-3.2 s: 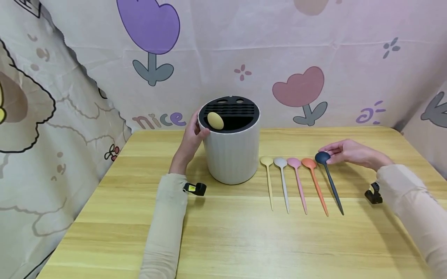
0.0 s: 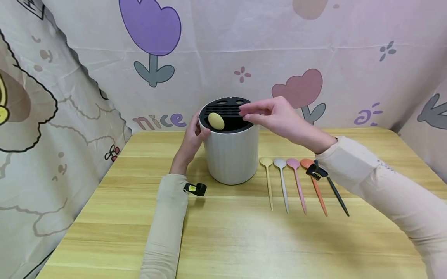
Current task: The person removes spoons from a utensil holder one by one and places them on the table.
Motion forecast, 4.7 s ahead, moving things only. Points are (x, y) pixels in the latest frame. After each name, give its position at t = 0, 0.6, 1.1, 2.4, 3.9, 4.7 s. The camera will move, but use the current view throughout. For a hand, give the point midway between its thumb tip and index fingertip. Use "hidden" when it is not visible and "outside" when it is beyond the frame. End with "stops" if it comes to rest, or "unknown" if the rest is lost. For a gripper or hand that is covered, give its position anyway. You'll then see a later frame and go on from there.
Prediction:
pale yellow spoon: (217, 122) (217, 122) (217, 121) (225, 113) (251, 105) (258, 143)
right hand: (239, 112) (222, 117) (215, 124) (226, 103) (258, 86) (257, 123)

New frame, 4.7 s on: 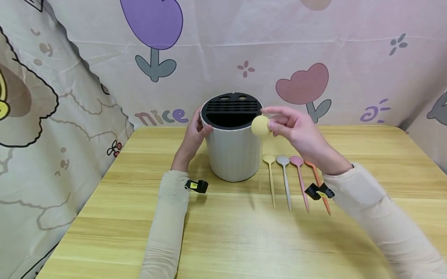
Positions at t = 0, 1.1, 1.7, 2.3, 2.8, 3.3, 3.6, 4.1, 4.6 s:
pale yellow spoon: (261, 139) (280, 173) (310, 171) (336, 172) (347, 176) (351, 178) stops
right hand: (260, 119) (273, 147) (299, 148) (325, 150) (337, 158) (340, 160) (338, 160) (337, 160) (340, 154)

